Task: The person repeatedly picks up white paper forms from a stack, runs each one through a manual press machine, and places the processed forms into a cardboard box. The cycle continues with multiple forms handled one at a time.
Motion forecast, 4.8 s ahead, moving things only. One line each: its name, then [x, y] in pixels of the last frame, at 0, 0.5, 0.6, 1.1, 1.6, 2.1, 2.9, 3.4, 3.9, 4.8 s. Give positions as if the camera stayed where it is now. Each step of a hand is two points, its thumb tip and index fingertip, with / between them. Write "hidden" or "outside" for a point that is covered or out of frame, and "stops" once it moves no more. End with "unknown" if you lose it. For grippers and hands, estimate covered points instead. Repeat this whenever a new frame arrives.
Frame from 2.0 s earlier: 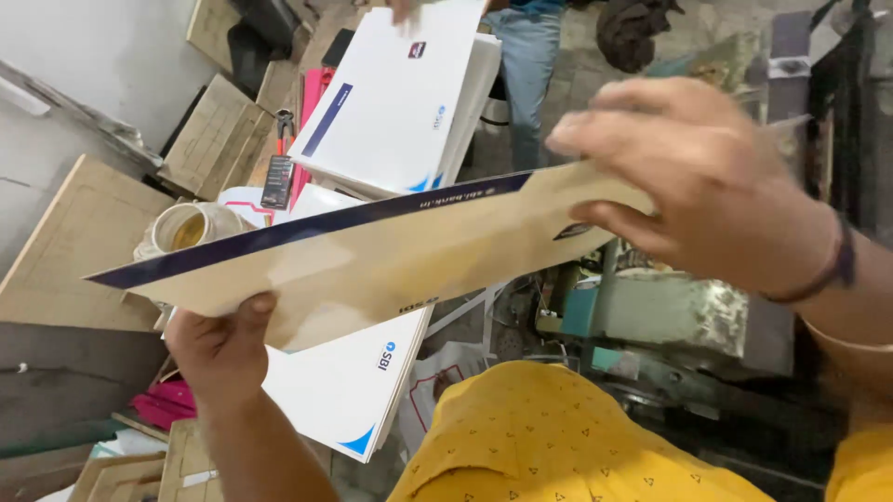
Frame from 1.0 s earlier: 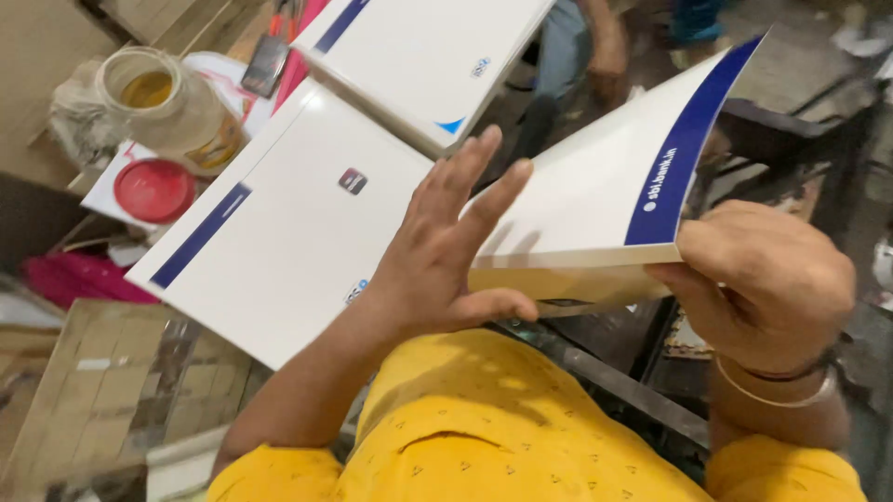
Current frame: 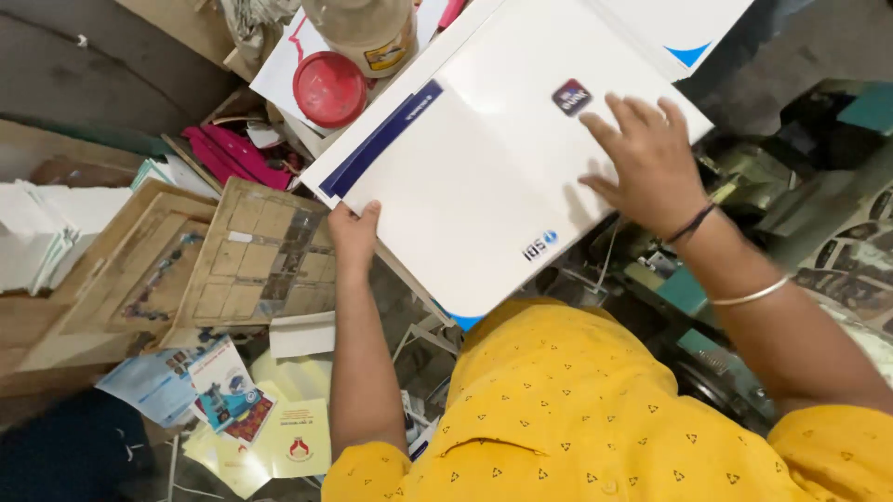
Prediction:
white SBI printed sheet: [495, 160] [474, 157] [474, 157] [474, 157] [474, 157] hidden hidden hidden hidden hidden
white SBI printed sheet: hidden hidden hidden [874, 275] [610, 214] [497, 183] [483, 184] [483, 184] [483, 184] hidden
white SBI printed sheet: [670, 25] [670, 25] [670, 25] [670, 25] [670, 25] hidden hidden [852, 265] [631, 219] [496, 196]
left hand: [381, 203]/[374, 197] [481, 188]/[443, 153] [663, 266]/[668, 225] [763, 252]/[744, 234] [462, 147]/[445, 111] [341, 193]/[307, 180] [707, 314]/[717, 284] [834, 311]/[808, 289] [554, 168]/[546, 141] [343, 209]/[329, 196]
right hand: [584, 182]/[588, 123] [651, 387]/[668, 375] [662, 389]/[674, 380] [683, 430]/[688, 419] [664, 299]/[644, 284] [642, 170]/[653, 133] [642, 371]/[644, 356] [678, 420]/[673, 414] [670, 324]/[637, 319] [669, 186]/[661, 179]

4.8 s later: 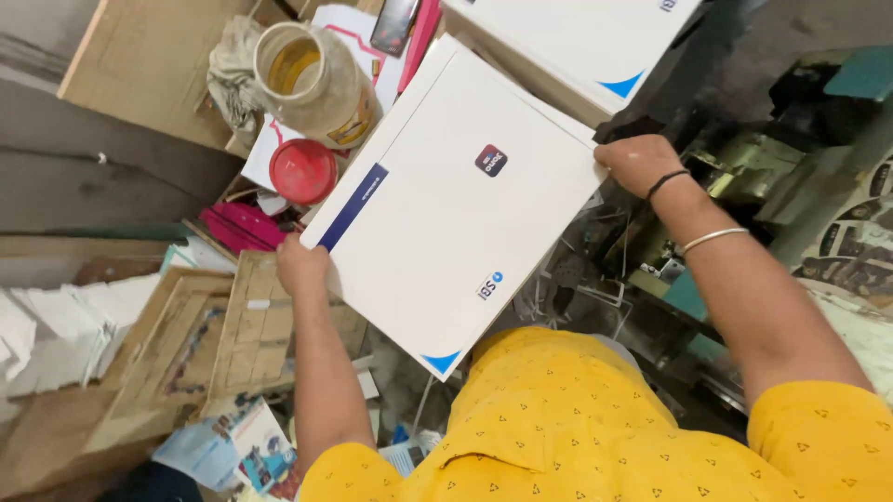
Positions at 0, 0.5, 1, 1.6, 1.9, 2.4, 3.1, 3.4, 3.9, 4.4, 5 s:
white SBI printed sheet: [453, 209] [481, 161] [481, 161] [481, 161] hidden hidden hidden hidden hidden hidden hidden
white SBI printed sheet: hidden hidden outside [599, 238] [460, 260] [457, 216] [533, 208] [533, 208] [533, 208] [533, 208] hidden
white SBI printed sheet: [586, 35] [586, 35] [586, 35] [586, 35] [586, 35] [754, 125] outside outside [752, 248] [483, 259] [479, 230]
left hand: [317, 248]/[304, 239] [691, 286]/[703, 252] outside/[863, 285] [450, 209]/[447, 204] [290, 256]/[275, 249] [327, 249]/[306, 238] [798, 323]/[821, 284] outside [693, 204]/[683, 203] [304, 249]/[295, 248] [349, 258]/[328, 250]
right hand: [611, 165]/[604, 160] [680, 384]/[691, 368] [695, 413]/[697, 404] [661, 312]/[643, 306] [637, 247]/[638, 232] [629, 174]/[626, 171] [698, 400]/[700, 405] [741, 420]/[732, 417] [756, 376]/[732, 367] [657, 254]/[656, 236] [649, 192]/[645, 179]

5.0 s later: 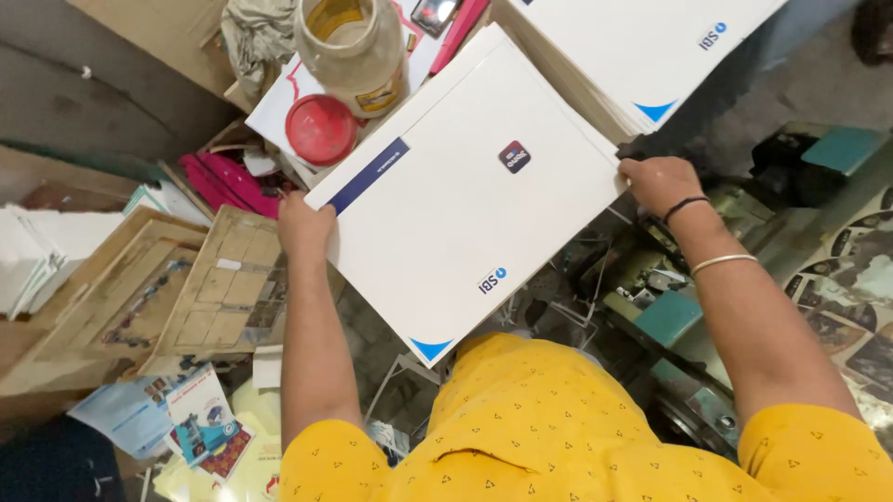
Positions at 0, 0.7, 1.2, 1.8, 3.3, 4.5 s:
white SBI printed sheet: [467, 195] outside outside outside hidden hidden
white SBI printed sheet: hidden hidden [883, 315] [653, 271] [554, 234] [554, 234]
white SBI printed sheet: [649, 49] [649, 49] [649, 49] [649, 49] hidden [481, 236]
left hand: [329, 205]/[307, 195] outside [834, 332]/[817, 305] [490, 213]/[482, 193] [647, 297]/[657, 262] [291, 192]/[265, 168]
right hand: [632, 189]/[631, 175] outside outside [703, 356]/[673, 349] [627, 365]/[632, 339] [661, 279]/[665, 259]

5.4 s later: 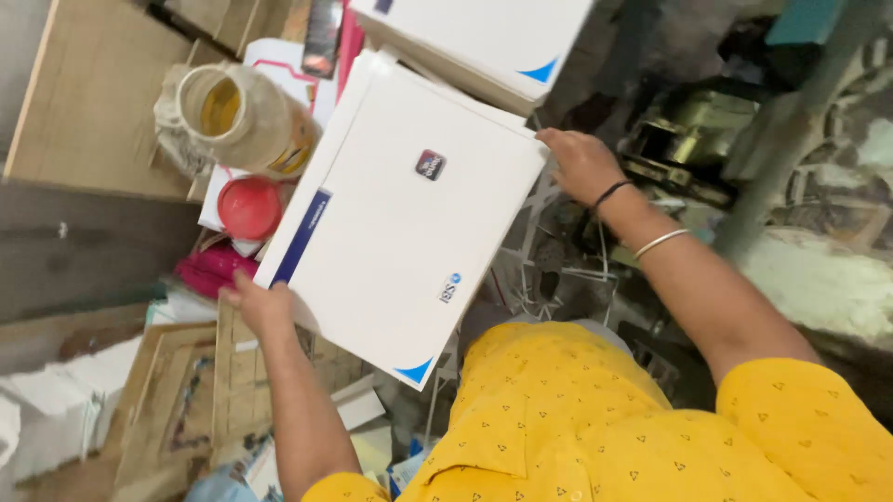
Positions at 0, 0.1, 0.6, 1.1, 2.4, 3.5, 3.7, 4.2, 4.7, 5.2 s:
white SBI printed sheet: [405, 223] [407, 227] [398, 250] [398, 250] hidden hidden hidden hidden hidden hidden
white SBI printed sheet: [735, 124] [767, 131] outside [650, 221] [409, 274] [451, 260] [451, 260] hidden hidden hidden
white SBI printed sheet: [481, 35] [481, 35] [481, 35] [481, 35] hidden [656, 217] [570, 231] [392, 237] [410, 272] [409, 214]
left hand: [279, 288]/[250, 275] [324, 261]/[281, 244] [860, 241]/[821, 203] [564, 204]/[549, 192] [288, 330]/[258, 328] [608, 205]/[599, 204] [459, 223]/[455, 233] [248, 339]/[216, 340] [285, 339]/[269, 341] [670, 263]/[658, 225]
right hand: [545, 175]/[542, 149] [570, 236]/[581, 186] [685, 345]/[687, 339] [693, 326]/[679, 321] [559, 233]/[559, 180] [738, 338]/[719, 336] [666, 297]/[644, 299] [533, 161]/[537, 133] [550, 189]/[540, 177] [679, 345]/[686, 326]

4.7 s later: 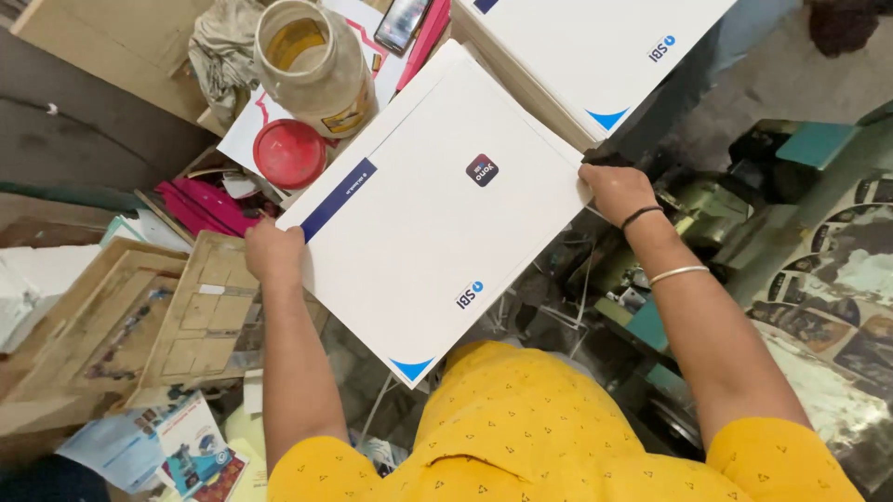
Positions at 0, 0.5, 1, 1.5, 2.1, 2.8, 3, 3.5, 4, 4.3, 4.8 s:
white SBI printed sheet: [433, 216] [455, 161] [455, 161] [455, 161] hidden hidden hidden hidden hidden hidden hidden
white SBI printed sheet: hidden hidden [886, 256] [591, 224] [471, 209] [461, 195] [467, 180] [467, 180] [467, 180] hidden hidden
white SBI printed sheet: [593, 49] [593, 49] [593, 49] [593, 49] hidden hidden hidden [884, 252] [615, 210] [488, 257] [478, 220]
left hand: [292, 232]/[274, 228] [679, 284]/[681, 248] [842, 309]/[804, 295] [507, 200]/[503, 194] [317, 236]/[290, 215] [401, 215]/[373, 185] [663, 271]/[677, 241] [849, 311]/[806, 286] [589, 190]/[580, 190] [343, 222]/[316, 203] [342, 244]/[311, 227]
right hand: [591, 188]/[586, 175] [637, 372]/[647, 360] [689, 422]/[693, 412] [655, 312]/[638, 306] [629, 186]/[633, 166] [623, 329]/[645, 289] [637, 373]/[647, 354] [691, 431]/[695, 417] [676, 345]/[651, 337] [664, 292]/[659, 276] [650, 204]/[641, 187]

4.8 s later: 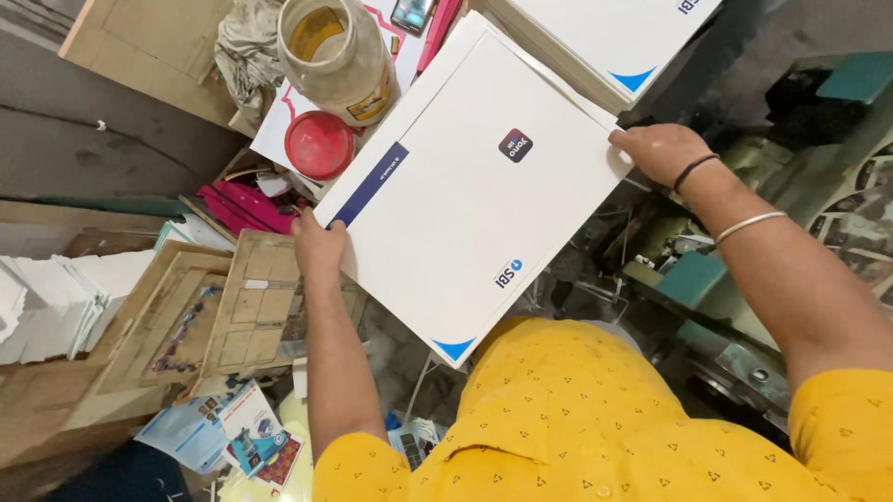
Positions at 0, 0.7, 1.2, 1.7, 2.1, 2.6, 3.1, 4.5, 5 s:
white SBI printed sheet: [467, 188] [448, 148] [448, 148] [448, 148] hidden hidden hidden hidden hidden
white SBI printed sheet: hidden hidden outside [649, 218] [472, 190] [475, 196] [613, 200] [613, 200] hidden
white SBI printed sheet: [621, 35] [621, 35] [621, 35] [621, 35] [621, 35] hidden hidden [495, 226] [488, 210]
left hand: [332, 219]/[303, 206] [757, 293]/[774, 260] [883, 291]/[853, 288] [512, 187]/[504, 182] [298, 233]/[273, 226] [328, 234]/[311, 222] [701, 255]/[694, 219] [327, 240]/[303, 230] [355, 242]/[338, 234]
right hand: [629, 154]/[620, 137] [696, 363]/[694, 362] [716, 404]/[713, 404] [672, 293]/[655, 289] [634, 164]/[650, 130] [645, 162]/[639, 149] [700, 364]/[697, 356] [682, 228]/[682, 205] [681, 172]/[663, 156]

